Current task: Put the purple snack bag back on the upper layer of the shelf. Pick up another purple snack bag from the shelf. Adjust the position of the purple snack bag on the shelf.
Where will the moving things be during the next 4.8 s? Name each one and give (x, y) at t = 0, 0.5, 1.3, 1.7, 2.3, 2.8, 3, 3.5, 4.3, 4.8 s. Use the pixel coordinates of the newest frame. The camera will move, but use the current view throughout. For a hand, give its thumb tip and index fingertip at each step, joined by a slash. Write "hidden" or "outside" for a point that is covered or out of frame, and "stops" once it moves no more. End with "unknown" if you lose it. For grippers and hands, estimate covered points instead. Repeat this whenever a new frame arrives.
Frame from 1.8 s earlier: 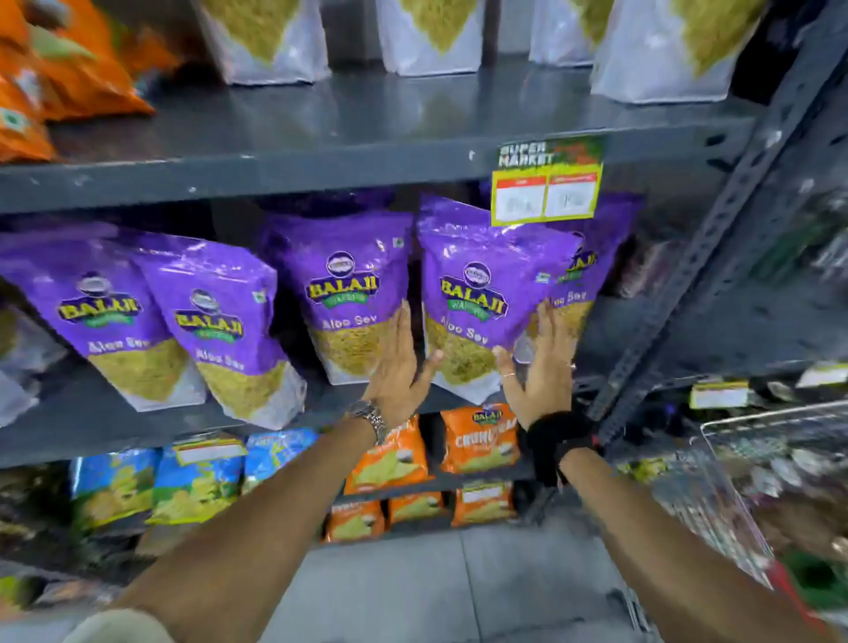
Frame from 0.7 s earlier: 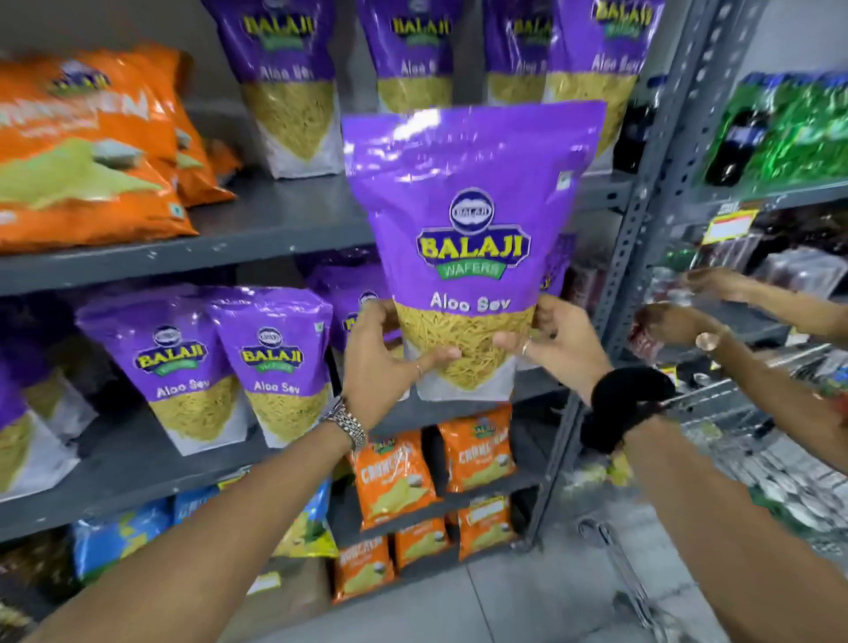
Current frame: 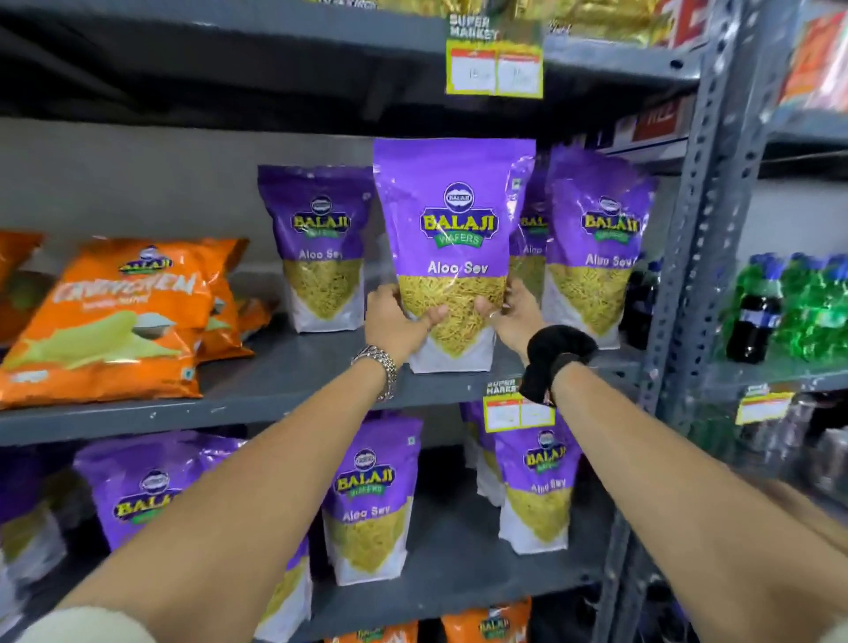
purple Balaji Aloo Sev bag: (454, 252) (458, 249) (400, 307) stops
purple Balaji Aloo Sev bag: (284, 583) (284, 583) (284, 583) (257, 525) (176, 461) (222, 240) (271, 258) (293, 253) (309, 334) (309, 334)
left hand: (457, 307)/(418, 310) (452, 298)/(413, 287) (206, 524)/(199, 506) (242, 583)/(234, 547) (148, 574)/(150, 504) (221, 308)/(203, 273) (263, 312)/(240, 284) (285, 299)/(258, 280) (447, 505)/(438, 488) (512, 513)/(497, 506)
right hand: (479, 306)/(492, 286) (474, 289)/(493, 269) (299, 518)/(316, 486) (266, 581)/(298, 540) (226, 522)/(234, 504) (277, 276)/(286, 281) (300, 278)/(317, 287) (324, 284)/(341, 283) (517, 489)/(523, 477) (565, 480)/(570, 488)

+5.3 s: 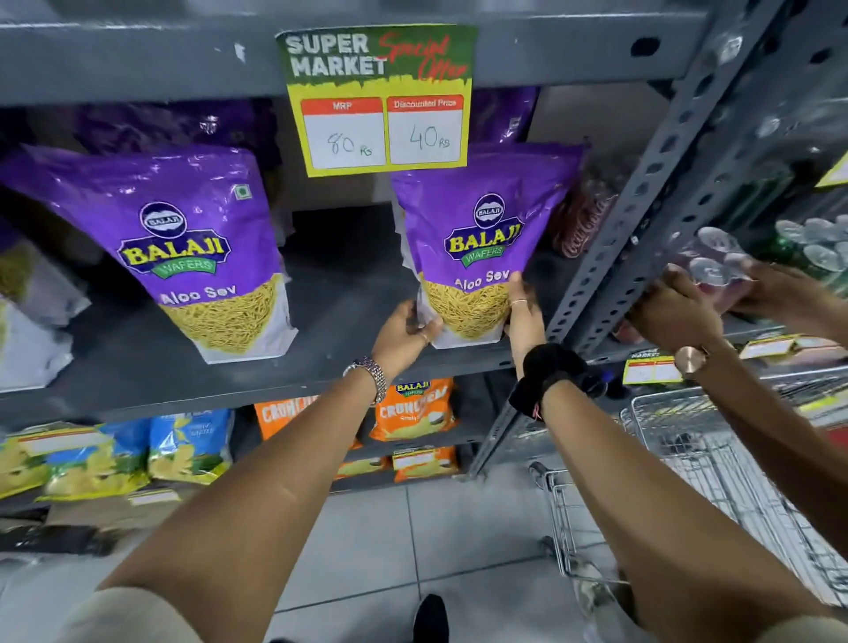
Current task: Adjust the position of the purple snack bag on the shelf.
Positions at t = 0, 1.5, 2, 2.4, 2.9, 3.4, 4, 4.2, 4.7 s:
purple Balaji Aloo Sev bag: (481, 249) (499, 269) (499, 269) (499, 269) (499, 269) (499, 269) (499, 269) (499, 269) hidden
purple Balaji Aloo Sev bag: (183, 261) (186, 272) (184, 281) stops
purple Balaji Aloo Sev bag: (24, 338) (24, 338) (24, 338) (24, 338) outside outside outside stops
left hand: (441, 319)/(428, 305) (183, 334)/(192, 340) (122, 359)/(142, 363) outside outside outside outside outside outside
right hand: (508, 269)/(500, 276) (258, 335)/(280, 316) (276, 371)/(290, 364) (87, 372)/(102, 359) (8, 360)/(38, 332) outside/(28, 339) outside outside outside

